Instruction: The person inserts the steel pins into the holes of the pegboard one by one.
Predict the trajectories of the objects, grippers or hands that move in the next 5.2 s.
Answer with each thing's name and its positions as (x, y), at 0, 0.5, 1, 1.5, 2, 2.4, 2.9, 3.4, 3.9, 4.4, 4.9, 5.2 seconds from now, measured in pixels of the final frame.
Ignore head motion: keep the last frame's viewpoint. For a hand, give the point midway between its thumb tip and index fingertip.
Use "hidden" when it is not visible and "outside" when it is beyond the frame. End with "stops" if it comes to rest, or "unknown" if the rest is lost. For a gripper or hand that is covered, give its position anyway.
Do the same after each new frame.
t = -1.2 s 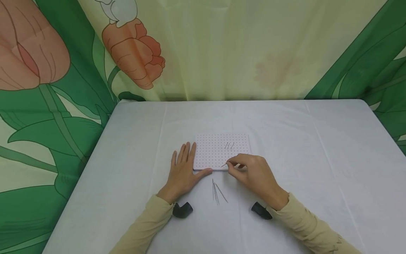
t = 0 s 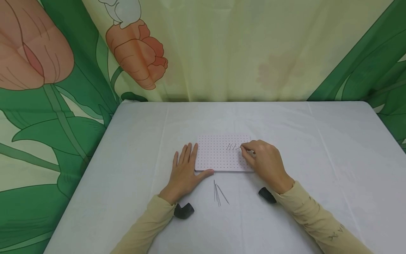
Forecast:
right hand: (246, 149) (245, 148) (243, 148) (244, 150) (238, 161) (233, 169) (226, 180) (224, 189) (229, 192) (230, 192) (228, 191) (226, 187)

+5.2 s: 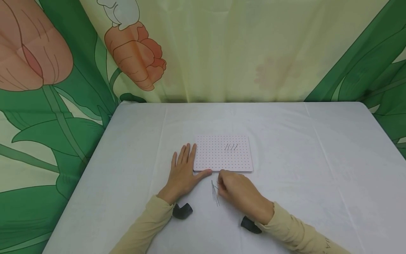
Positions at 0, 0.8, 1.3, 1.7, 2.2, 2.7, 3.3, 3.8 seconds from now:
thin steel pin: (217, 187) (226, 167) (229, 153) (228, 150) stops
right hand: (224, 187) (231, 169) (234, 156) (231, 153) (230, 152) (229, 151) (230, 162) (226, 175)

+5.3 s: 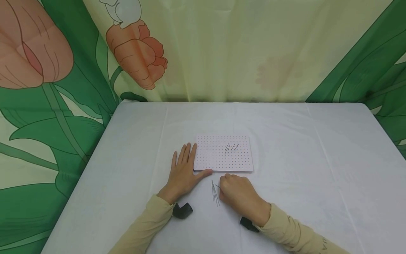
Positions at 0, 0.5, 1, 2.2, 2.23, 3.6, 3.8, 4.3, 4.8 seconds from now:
thin steel pin: (218, 186) (217, 183) (216, 178) (230, 157) (230, 156) (229, 150) stops
right hand: (228, 189) (224, 188) (222, 182) (235, 159) (235, 158) (233, 153) (233, 152) (235, 155) (230, 161)

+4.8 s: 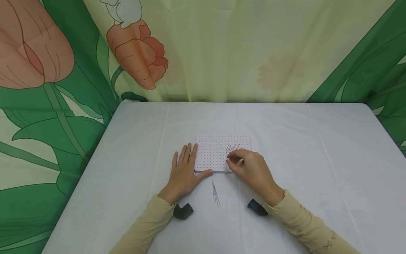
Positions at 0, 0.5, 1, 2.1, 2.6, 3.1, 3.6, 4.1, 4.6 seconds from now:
thin steel pin: hidden hidden hidden (213, 186) (213, 187) (214, 185) (215, 180) (221, 174) (232, 160)
right hand: (231, 162) (224, 174) (218, 187) (221, 191) (222, 190) (220, 187) (220, 183) (224, 177) (237, 162)

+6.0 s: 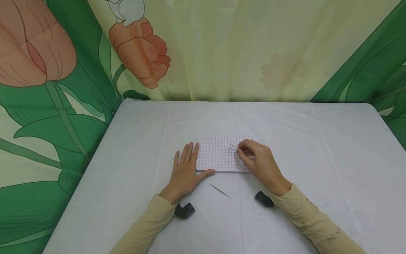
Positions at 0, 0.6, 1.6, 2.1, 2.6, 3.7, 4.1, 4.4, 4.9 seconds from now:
thin steel pin: (220, 190) (220, 190) (220, 190) (220, 190) hidden (215, 187) (215, 187) (215, 183) (216, 176)
right hand: (241, 152) (241, 152) (234, 164) (224, 175) (219, 187) (224, 190) (224, 190) (222, 187) (221, 180)

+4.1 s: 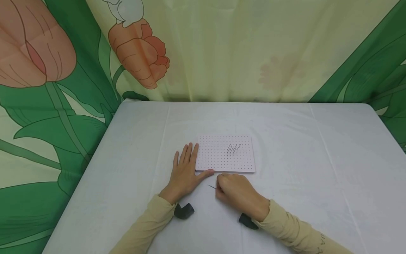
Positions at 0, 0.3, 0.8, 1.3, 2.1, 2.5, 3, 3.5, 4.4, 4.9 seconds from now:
thin steel pin: (214, 187) (214, 183) (216, 176) (222, 172) (236, 157) (239, 151) stops
right hand: (223, 190) (222, 187) (220, 180) (226, 174) (242, 159) (245, 153) stops

